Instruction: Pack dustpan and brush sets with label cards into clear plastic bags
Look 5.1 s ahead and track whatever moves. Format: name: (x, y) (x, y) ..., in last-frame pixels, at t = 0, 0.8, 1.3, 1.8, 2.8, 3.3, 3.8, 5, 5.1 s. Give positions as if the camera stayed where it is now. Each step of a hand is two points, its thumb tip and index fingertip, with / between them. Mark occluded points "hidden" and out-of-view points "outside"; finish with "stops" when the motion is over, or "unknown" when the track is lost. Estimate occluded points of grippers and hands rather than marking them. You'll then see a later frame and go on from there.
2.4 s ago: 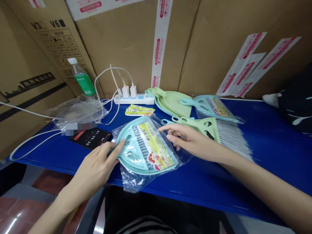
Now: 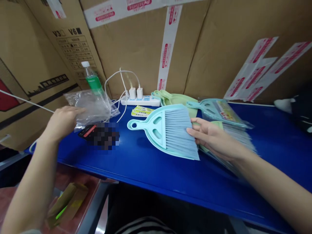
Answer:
light blue dustpan: (166, 131) (179, 126) (196, 104) (172, 99) (175, 98) (191, 102) (190, 104) (186, 101) (186, 101)
light blue hand brush: (164, 130) (180, 126) (210, 117) (234, 127) (239, 138) stops
light blue dustpan: (217, 111) (217, 111) (217, 111) (217, 111) (230, 104) (233, 101) (231, 101) (225, 103) (224, 103)
light blue hand brush: (212, 109) (212, 109) (212, 109) (212, 109) (219, 104) (223, 101) (222, 100) (219, 102) (218, 102)
clear plastic bag: (228, 114) (228, 114) (228, 114) (228, 114) (231, 103) (234, 101) (232, 102) (228, 104) (227, 104)
left hand: (76, 115)/(87, 113) (151, 126)/(152, 117) (174, 111)/(175, 106) (161, 89)/(161, 88) (165, 88)/(168, 88) (178, 93)/(183, 91) (172, 96)/(179, 93) (178, 116)/(185, 110) (179, 116)/(185, 111)
right hand: (181, 131)/(176, 121) (200, 122)/(192, 120) (200, 126)/(203, 132) (215, 130)/(223, 140) (223, 113)/(218, 115) (228, 109)/(223, 110) (226, 109)/(221, 111) (226, 109)/(217, 111) (226, 109)/(218, 110)

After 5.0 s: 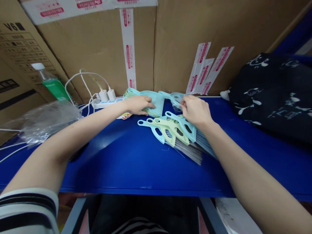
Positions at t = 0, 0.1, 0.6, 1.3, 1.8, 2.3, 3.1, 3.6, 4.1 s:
light blue dustpan: (178, 100) (178, 100) (173, 101) (128, 134) (124, 139) (123, 148) (124, 151) (124, 154) (124, 155)
light blue hand brush: (176, 99) (176, 99) (171, 101) (122, 133) (117, 140) (118, 147) (118, 151) (118, 154) (117, 154)
clear plastic bag: (182, 101) (182, 101) (176, 103) (131, 140) (127, 145) (127, 151) (127, 155) (132, 158) (132, 158)
yellow label card: hidden hidden hidden (134, 129) (128, 135) (129, 142) (131, 144) (136, 115) (105, 116)
left hand: (147, 115)/(153, 109) (148, 115)/(154, 110) (153, 104)/(154, 96) (100, 138)/(113, 127) (94, 146)/(107, 135) (94, 154)/(86, 132) (94, 158)/(103, 146) (93, 159)/(101, 148) (91, 161)/(100, 149)
right hand: (181, 105)/(177, 107) (181, 105)/(177, 107) (177, 104)/(174, 107) (148, 134)/(143, 135) (149, 135)/(147, 137) (137, 145)/(136, 145) (136, 149)/(132, 133) (145, 121)/(135, 115) (124, 111)/(116, 110)

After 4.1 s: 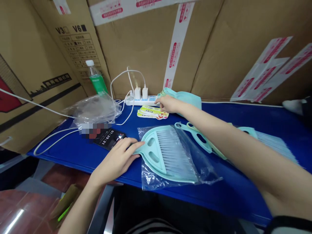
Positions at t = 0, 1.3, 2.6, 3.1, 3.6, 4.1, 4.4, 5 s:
light blue dustpan: (167, 154) (173, 142) (177, 131) (178, 130) (188, 127) (214, 111) (237, 92) (202, 100)
light blue hand brush: (161, 152) (164, 139) (170, 129) (170, 128) (177, 125) (200, 118) (235, 106) (253, 129)
clear plastic bag: (175, 159) (178, 146) hidden (98, 111) stops
left hand: (138, 153)/(145, 144) (143, 158)/(157, 155) unknown
right hand: (162, 108)/(153, 106) (187, 141)/(176, 120) (189, 133)/(184, 111) (190, 133)/(184, 111) (198, 126)/(187, 110) (193, 133)/(199, 135) (228, 112)/(229, 118) (241, 126)/(245, 135)

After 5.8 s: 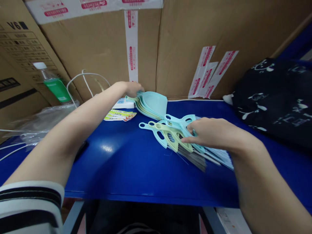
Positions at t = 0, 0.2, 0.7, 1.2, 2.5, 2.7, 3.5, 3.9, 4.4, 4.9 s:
light blue dustpan: (154, 102) (163, 106) (163, 106) (163, 106) (156, 103) stops
light blue hand brush: (191, 126) (191, 126) (187, 128) stops
left hand: (135, 96)/(144, 94) (136, 96)/(143, 92) (162, 132)/(157, 128) (155, 111)/(156, 112) (144, 115)/(147, 109) (145, 116)/(146, 109) (147, 116)/(149, 108) (148, 115)/(152, 111) (145, 131)/(143, 128) (148, 131)/(149, 128)
right hand: (183, 138)/(195, 141) (182, 140)/(196, 141) (181, 140)/(191, 142) (184, 144)/(191, 142) (175, 150)/(186, 143) (178, 150)/(187, 143) (180, 150)/(187, 142) (180, 150)/(187, 142) (179, 151)/(188, 143) (178, 147)/(189, 142)

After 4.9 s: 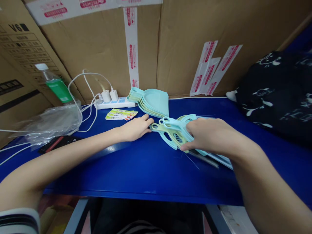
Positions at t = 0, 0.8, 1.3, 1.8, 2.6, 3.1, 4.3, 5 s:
light blue hand brush: (187, 126) (186, 126) (186, 126) (185, 125) (191, 126) (191, 128) (190, 134) (190, 134)
bunch of green and blue brushes: (175, 137) (175, 137) (175, 138) (177, 138) (177, 137) (177, 138) (180, 133) (182, 130)
left hand: (149, 130)/(150, 126) (154, 126)/(156, 124) (150, 129)/(154, 124) (166, 126)/(164, 121) (168, 124)/(164, 124) (162, 128)/(161, 122) (134, 149)/(139, 143) (134, 150)/(139, 144)
right hand: (180, 145)/(191, 140) (181, 136)/(191, 140) (181, 133)/(191, 139) (178, 130)/(190, 136) (184, 132)/(201, 138) (174, 134)/(196, 138) (155, 129)/(153, 123) (157, 126)/(158, 121)

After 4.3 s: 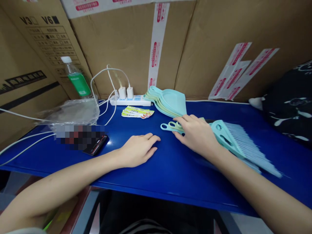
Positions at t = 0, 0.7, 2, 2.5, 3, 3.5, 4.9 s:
left hand: (154, 147)/(158, 142) (154, 148)/(158, 143) (156, 155)/(150, 158) (159, 156)/(147, 160) (157, 155)/(146, 159) (155, 154)/(145, 158) (149, 144)/(142, 151)
right hand: (175, 129)/(173, 122) (178, 126)/(178, 121) (164, 143)/(171, 150) (172, 141)/(177, 149) (166, 142)/(174, 149) (167, 141)/(175, 148) (179, 137)/(182, 146)

